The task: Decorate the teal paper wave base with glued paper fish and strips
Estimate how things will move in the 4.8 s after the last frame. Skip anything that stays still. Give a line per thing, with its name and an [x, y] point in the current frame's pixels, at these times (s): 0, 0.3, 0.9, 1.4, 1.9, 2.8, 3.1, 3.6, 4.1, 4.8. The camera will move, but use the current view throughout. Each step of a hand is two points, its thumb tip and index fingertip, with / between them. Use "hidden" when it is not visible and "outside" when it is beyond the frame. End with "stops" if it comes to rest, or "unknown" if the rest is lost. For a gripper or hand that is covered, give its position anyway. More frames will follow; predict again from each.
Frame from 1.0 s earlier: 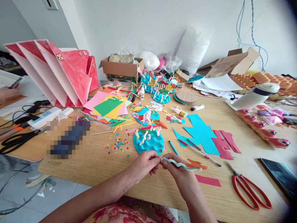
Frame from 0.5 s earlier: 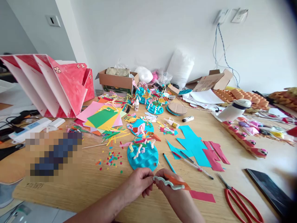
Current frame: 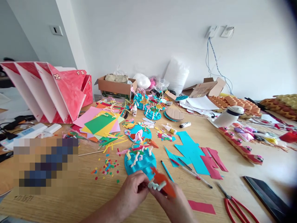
orange paper fish on a pale wavy strip: [162, 185] [143, 197] [117, 188] [121, 188] [127, 192] [137, 200] [139, 200] stops
white glue bottle with yellow label: [170, 129] [170, 129] [179, 128] [176, 173] [157, 164] [151, 162] stops
left hand: [145, 189]/[148, 191] [136, 192]/[139, 191] [131, 185]/[133, 189] [131, 193]/[133, 195] [132, 194]/[134, 196] [138, 199]/[141, 202] stops
right hand: [154, 183]/[155, 189] [177, 139]/[176, 136] [179, 134]/[180, 132] [182, 171]/[179, 169] [155, 166]/[156, 160] [148, 164]/[151, 164] [148, 164]/[151, 166] [147, 162]/[150, 166] stops

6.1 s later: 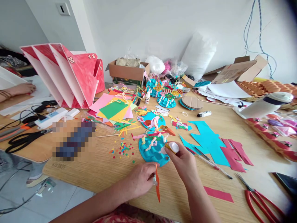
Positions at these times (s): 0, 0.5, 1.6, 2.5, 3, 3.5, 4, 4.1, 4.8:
orange paper fish on a pale wavy strip: [157, 181] [157, 182] [157, 182] [157, 183] [155, 185] [140, 177] [136, 166] [136, 157] [185, 153]
white glue bottle with yellow label: [171, 147] [168, 148] [170, 148] [172, 147] [194, 149] [198, 122] [184, 117] [184, 121] [184, 121]
left hand: [153, 176]/[156, 181] [153, 175]/[156, 181] [153, 176]/[156, 182] [153, 177]/[156, 182] [152, 179]/[155, 181] [153, 182]/[155, 179] [152, 168]/[153, 172] [156, 167]/[156, 171] [162, 167]/[165, 165]
right hand: [165, 148]/[165, 145] [164, 148]/[165, 150] [165, 148]/[165, 148] [167, 148]/[168, 146] [201, 151]/[202, 149] [201, 124]/[206, 124] [185, 120]/[188, 121] [181, 134]/[181, 136] [171, 162]/[171, 164]

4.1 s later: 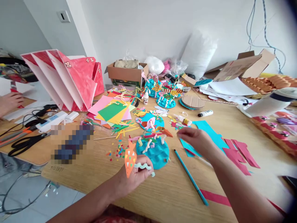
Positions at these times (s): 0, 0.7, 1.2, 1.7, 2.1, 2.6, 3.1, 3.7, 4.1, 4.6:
orange paper fish on a pale wavy strip: [131, 160] [181, 157] [166, 145] [160, 144] [161, 144] [160, 145] [160, 144] [160, 133] stops
teal pencil: [190, 177] [190, 177] [190, 177] [190, 177] [190, 177] [190, 177] [190, 177] [187, 172] [193, 182] [190, 190]
left hand: [150, 170]/[151, 174] [158, 170]/[161, 168] [146, 166]/[154, 163] [149, 167]/[158, 159] [150, 166]/[159, 160] [150, 168]/[159, 163] [151, 165]/[160, 161] [150, 164]/[159, 161] [149, 165]/[159, 162] [147, 171]/[156, 169]
right hand: [178, 135]/[178, 137] [166, 165]/[167, 167] [161, 151]/[160, 154] [159, 150]/[157, 153] [160, 150]/[157, 153] [160, 152]/[157, 153] [159, 152]/[157, 151] [186, 170]/[188, 174] [188, 176]/[187, 176] [180, 179]/[175, 173]

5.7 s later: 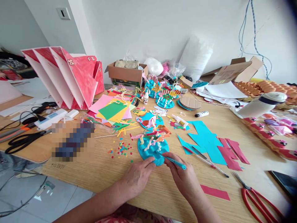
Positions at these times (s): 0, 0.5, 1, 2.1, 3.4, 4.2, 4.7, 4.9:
teal pencil: [173, 161] [184, 164] [178, 160] [185, 156] [190, 151] [189, 152] [184, 152] [187, 154]
left hand: [148, 169]/[155, 167] [148, 171]/[156, 166] [152, 160]/[161, 157] [156, 168]/[163, 166] [162, 141]/[161, 138] [163, 142]/[162, 143] [160, 142]/[160, 145] [160, 143]/[161, 145]
right hand: [167, 159]/[162, 157] [174, 161]/[170, 157] [172, 159]/[167, 157] [176, 155]/[171, 155] [182, 149]/[178, 149] [181, 150]/[176, 150] [176, 149]/[173, 151] [177, 152]/[173, 153]

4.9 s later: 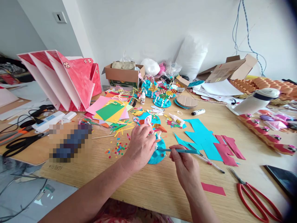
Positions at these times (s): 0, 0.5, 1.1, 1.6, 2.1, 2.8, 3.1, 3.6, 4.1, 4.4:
teal pencil: [178, 151] [172, 152] [170, 151] [169, 151] [170, 152] [176, 168] [192, 177] [214, 166] [198, 123] [187, 123]
left hand: [155, 141]/[155, 143] [154, 141]/[155, 143] [154, 141]/[154, 143] [154, 142]/[154, 144] [153, 142]/[154, 143] [154, 142]/[154, 143] [153, 142]/[155, 142] [152, 144]/[156, 142] [135, 158]/[146, 156] [132, 160]/[141, 160]
right hand: [172, 149]/[168, 151] [166, 151]/[163, 153] [164, 150]/[161, 152] [163, 150]/[158, 152] [164, 151]/[160, 153] [166, 164]/[162, 164] [181, 174]/[177, 169] [221, 168]/[209, 157] [201, 129]/[197, 125] [193, 125]/[189, 125]

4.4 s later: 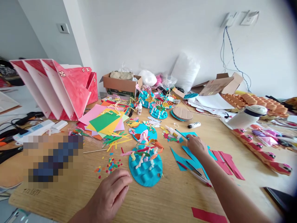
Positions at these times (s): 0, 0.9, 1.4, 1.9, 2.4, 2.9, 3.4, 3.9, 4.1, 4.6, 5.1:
white glue bottle with yellow label: [174, 133] [174, 133] [173, 130] [198, 152] [198, 169] [190, 169] [174, 173] [161, 177] [155, 177] [149, 178] [169, 181]
teal pencil: [184, 136] hidden hidden hidden [187, 142] stops
left hand: [124, 185]/[135, 185] [130, 194]/[133, 201] [130, 196]/[134, 202] [133, 196]/[140, 198] [136, 196]/[145, 194] [137, 196]/[145, 191] [138, 199]/[146, 192] [135, 197]/[143, 191] [133, 195]/[140, 187] [133, 197]/[140, 185] [126, 184]/[138, 177]
right hand: [189, 140]/[186, 139] [179, 137]/[178, 135] [176, 134]/[177, 134] [203, 157]/[201, 153] [205, 171]/[203, 165] [188, 170]/[191, 162] [170, 176]/[170, 166] [158, 182]/[158, 172] [151, 180]/[152, 172] [146, 179]/[149, 175] [165, 185]/[168, 173]

